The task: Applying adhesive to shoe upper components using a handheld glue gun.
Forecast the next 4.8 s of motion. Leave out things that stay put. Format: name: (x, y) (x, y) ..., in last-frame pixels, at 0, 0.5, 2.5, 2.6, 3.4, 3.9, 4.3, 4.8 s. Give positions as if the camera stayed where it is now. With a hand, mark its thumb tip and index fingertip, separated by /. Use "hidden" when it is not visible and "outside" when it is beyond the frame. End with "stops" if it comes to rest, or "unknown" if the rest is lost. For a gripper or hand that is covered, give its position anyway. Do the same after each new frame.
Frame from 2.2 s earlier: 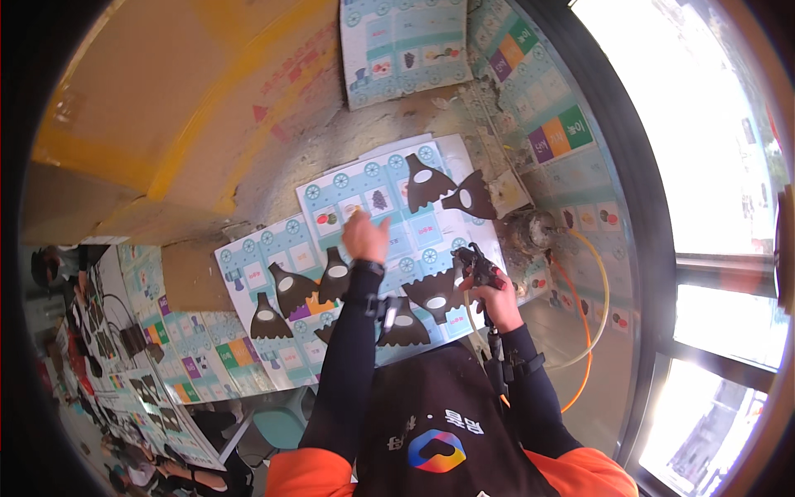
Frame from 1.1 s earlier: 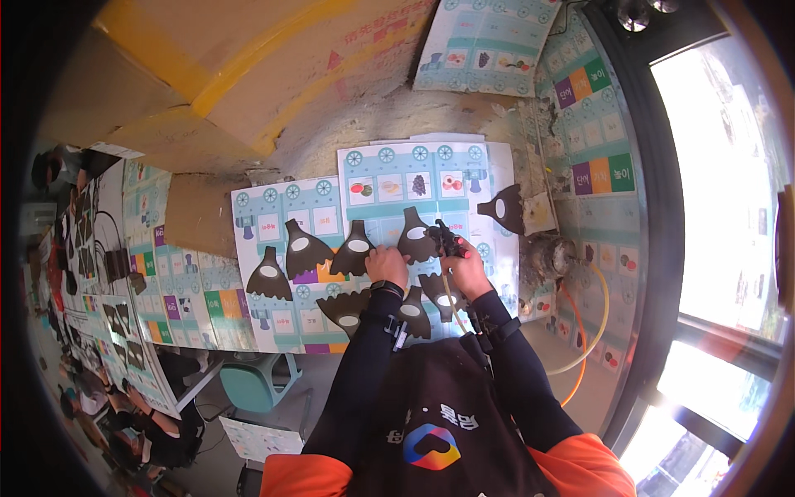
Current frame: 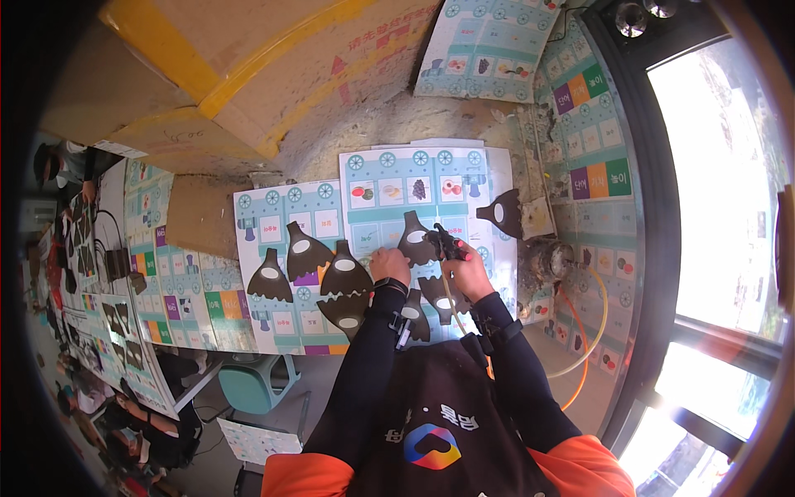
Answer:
black glue spray gun: (445, 244) (446, 247) (523, 296) (522, 294) (467, 259) (468, 262) (477, 263) (473, 266)
dark shoe piece with white oval: (416, 240) (416, 241) (357, 216) stops
dark shoe piece with white oval: (503, 212) (503, 212) (466, 214) (460, 216) (446, 238) stops
left hand: (406, 259)/(398, 260) (405, 259)/(398, 261) (455, 227)/(440, 234) (449, 233)/(435, 242) (412, 248)/(427, 231) stops
right hand: (448, 265)/(444, 256) (447, 267)/(444, 259) (517, 319)/(514, 300) (513, 315)/(510, 295) (467, 279)/(465, 271) (469, 282)/(466, 273) (475, 282)/(473, 274) (472, 287)/(470, 279)

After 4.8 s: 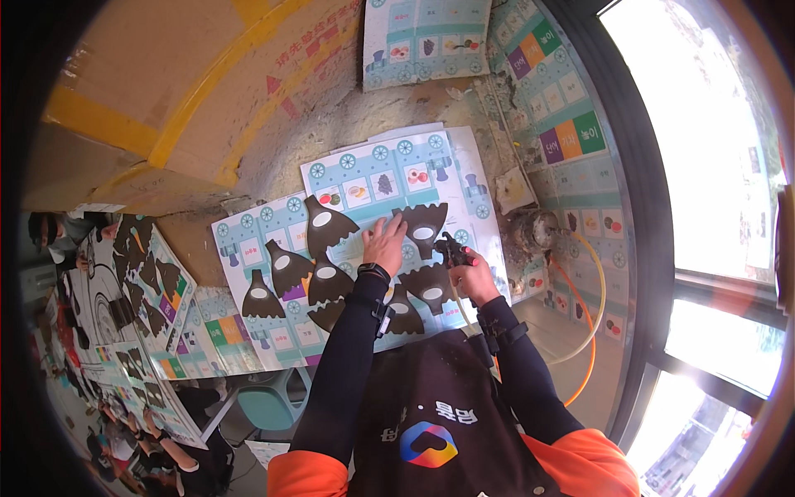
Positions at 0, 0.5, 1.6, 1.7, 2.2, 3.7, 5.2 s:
black glue spray gun: (453, 251) (454, 248) (521, 290) (520, 286) (516, 285) (515, 292) (515, 292)
dark shoe piece with white oval: (424, 227) hidden (435, 203) (437, 183) (430, 164) stops
dark shoe piece with white oval: (287, 267) (287, 267) (287, 267) (287, 267) (287, 267) (284, 252) (334, 186)
right hand: (456, 272)/(454, 265) (457, 269)/(453, 261) (513, 310)/(524, 291) (514, 303)/(527, 284) (514, 303)/(527, 281) (513, 339)/(513, 326) (478, 290)/(487, 275)

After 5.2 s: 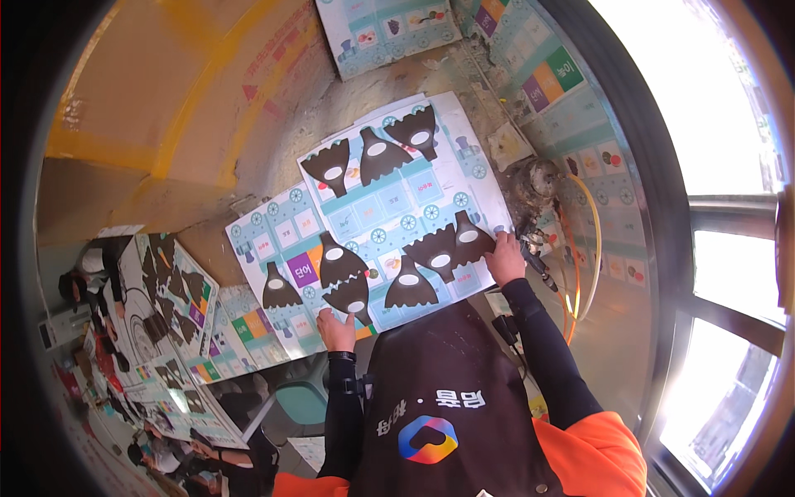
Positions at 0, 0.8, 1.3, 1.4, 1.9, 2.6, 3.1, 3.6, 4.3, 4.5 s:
dark shoe piece with white oval: (278, 290) (278, 290) (278, 290) (278, 290) (278, 290) (284, 277) (283, 289) (353, 239) stops
dark shoe piece with white oval: (338, 261) (338, 261) (342, 254) (349, 243) (449, 192) stops
dark shoe piece with white oval: (349, 298) (357, 300) (362, 295) (359, 298) (343, 284) (396, 204) stops
dark shoe piece with white oval: (409, 287) (409, 287) (409, 287) (409, 287) (409, 287) (409, 287) (409, 287) (409, 287) (391, 290) (394, 288)
dark shoe piece with white oval: (471, 241) (471, 241) (471, 241) (471, 241) (471, 241) (471, 241) (471, 241) (466, 242) (475, 255) (473, 259)
left hand: (351, 313)/(331, 309) (372, 314)/(352, 318) (347, 304)/(331, 308) (344, 299)/(324, 303) (326, 276)/(320, 273) (294, 277)/(276, 277) (281, 303)/(273, 301) (352, 261)/(342, 260) (386, 315)/(374, 317) (385, 298)/(370, 291)
right hand: (492, 255)/(499, 238) (371, 264)/(376, 250) (365, 254)/(367, 243) (371, 244)/(374, 233) (471, 196)/(472, 190) (514, 245)/(513, 235) (500, 259)/(500, 252) (485, 260)/(496, 243) (496, 259)/(500, 252) (493, 261)/(495, 253)

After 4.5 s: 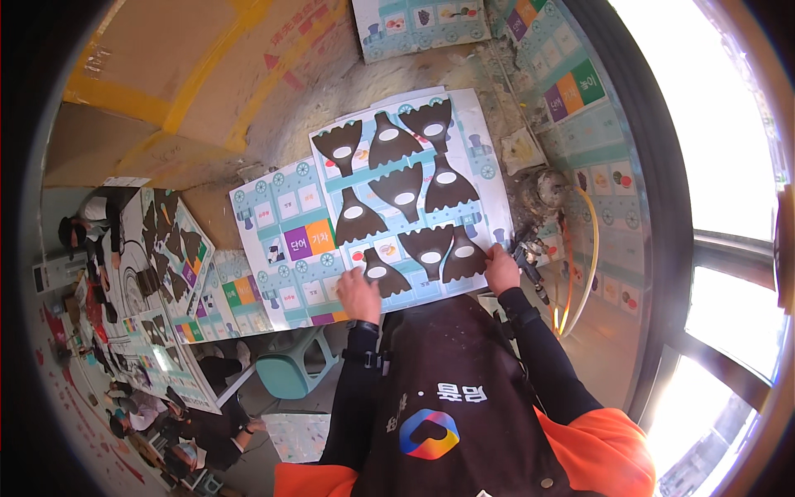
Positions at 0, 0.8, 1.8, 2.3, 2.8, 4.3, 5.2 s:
dark shoe piece with white oval: (390, 142) (383, 147) (245, 237) (208, 375) (250, 386) hidden hidden
dark shoe piece with white oval: (429, 124) (426, 129) (267, 205) (194, 352) (235, 370) hidden hidden
dark shoe piece with white oval: (339, 145) (334, 149) (208, 260) (211, 400) (256, 407) hidden hidden
dark shoe piece with white oval: (356, 219) (356, 211) (266, 288) (265, 398) (299, 400) hidden hidden
dark shoe piece with white oval: (448, 185) (442, 189) (324, 258) (235, 358) (263, 364) hidden hidden
dark shoe piece with white oval: (400, 191) (396, 193) (278, 286) (238, 387) (269, 390) hidden hidden
dark shoe piece with white oval: (384, 276) (376, 268) (314, 337) (303, 422) (323, 405) hidden hidden
dark shoe piece with white oval: (427, 250) (420, 256) (323, 356) (270, 410) (286, 393) hidden hidden
dark shoe piece with white oval: (466, 257) (459, 265) (372, 353) (280, 395) (288, 374) hidden hidden
printed board with fruit pictures: (401, 199) (399, 199) (288, 307) (248, 399) (272, 393) (229, 410) (229, 410)
left hand: (374, 284)/(359, 275) (355, 372)/(348, 370) (392, 432)/(394, 430) (440, 446)/(441, 445) (472, 429)/(474, 426) (236, 335)/(235, 331) (211, 292)/(213, 294)
right hand: (486, 262)/(490, 255) (487, 277)/(487, 263) (422, 330)/(416, 310) (308, 362)/(300, 355) (309, 347)/(307, 344) (361, 293)/(359, 286) (374, 288)/(374, 274)

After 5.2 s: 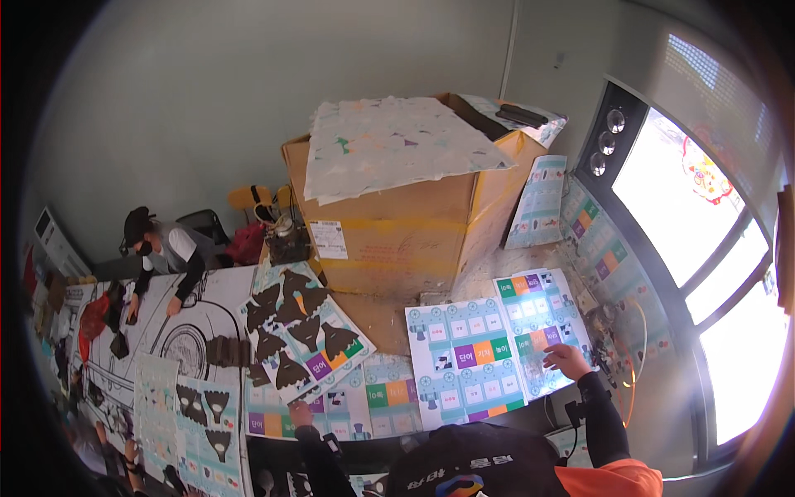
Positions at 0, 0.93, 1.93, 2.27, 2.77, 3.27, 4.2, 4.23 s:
left hand: (301, 401)/(304, 403) (321, 198)/(319, 200) (287, 214)/(293, 221) (251, 209)/(256, 209) (267, 236)/(271, 235) (273, 271)/(273, 266) (283, 399)/(277, 405) (284, 398)/(279, 403)
right hand: (550, 357)/(545, 353) (547, 322)/(542, 317) (552, 340)/(546, 337) (550, 345)/(545, 343) (553, 351)/(547, 349) (555, 358)/(550, 356) (561, 375)/(555, 373) (562, 375)/(557, 373)

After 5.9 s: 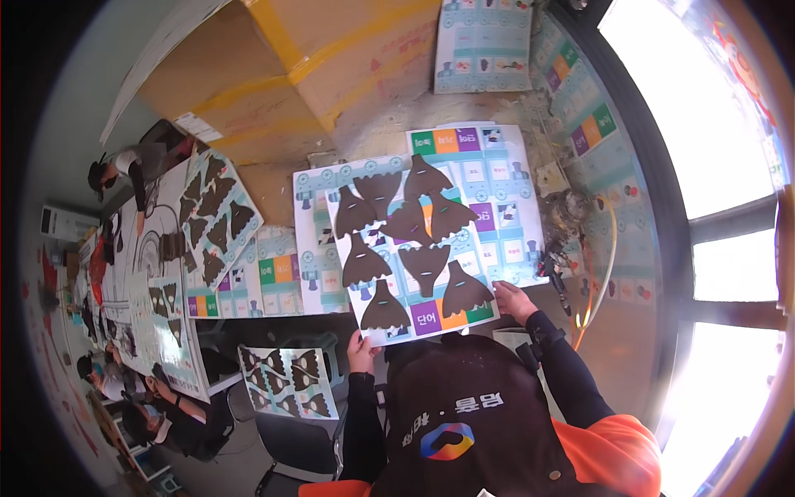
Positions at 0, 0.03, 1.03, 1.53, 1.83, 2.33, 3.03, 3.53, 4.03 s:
printed board with colored word blocks: (410, 251) (417, 248) (443, 223) stops
dark scalloped shoe piece with slit: (384, 308) (390, 306) (421, 271) (411, 263) stops
dark scalloped shoe piece with slit: (463, 291) (469, 289) (487, 267) (488, 264) (483, 253) stops
dark scalloped shoe piece with slit: (425, 266) (430, 263) (454, 246) (462, 251) (449, 261) stops
dark scalloped shoe piece with slit: (364, 262) (370, 258) (405, 220) stops
dark scalloped shoe piece with slit: (406, 222) (412, 219) (445, 202) (445, 202) (449, 200) (451, 226) (442, 227) stops
dark scalloped shoe piece with slit: (448, 216) (456, 215) (484, 202) (484, 202) (484, 202) (477, 228) (479, 238) stops
dark scalloped shoe piece with slit: (425, 179) (434, 177) (471, 155) (471, 155) (471, 155) (471, 155) (469, 155) (471, 165) (478, 178)
dark scalloped shoe piece with slit: (378, 191) (386, 187) (427, 162) (427, 162) (427, 162) (427, 162) (437, 167) stops
dark scalloped shoe piece with slit: (353, 214) (359, 209) (394, 184) stops
left hand: (368, 338)/(363, 328) (370, 334)/(365, 324) (421, 285)/(399, 269) (453, 267)/(443, 242) (460, 230)/(446, 205) (450, 225)/(448, 195) (436, 194)/(429, 166) (428, 194)/(428, 168) (428, 191)/(429, 165)
right hand: (496, 285)/(488, 288) (499, 284)/(491, 287) (483, 283)/(499, 264) (489, 278)/(501, 260) (490, 221)/(502, 201) (484, 237)/(495, 215) (476, 194)/(493, 182) (492, 197)/(494, 188) (500, 215)/(510, 212)

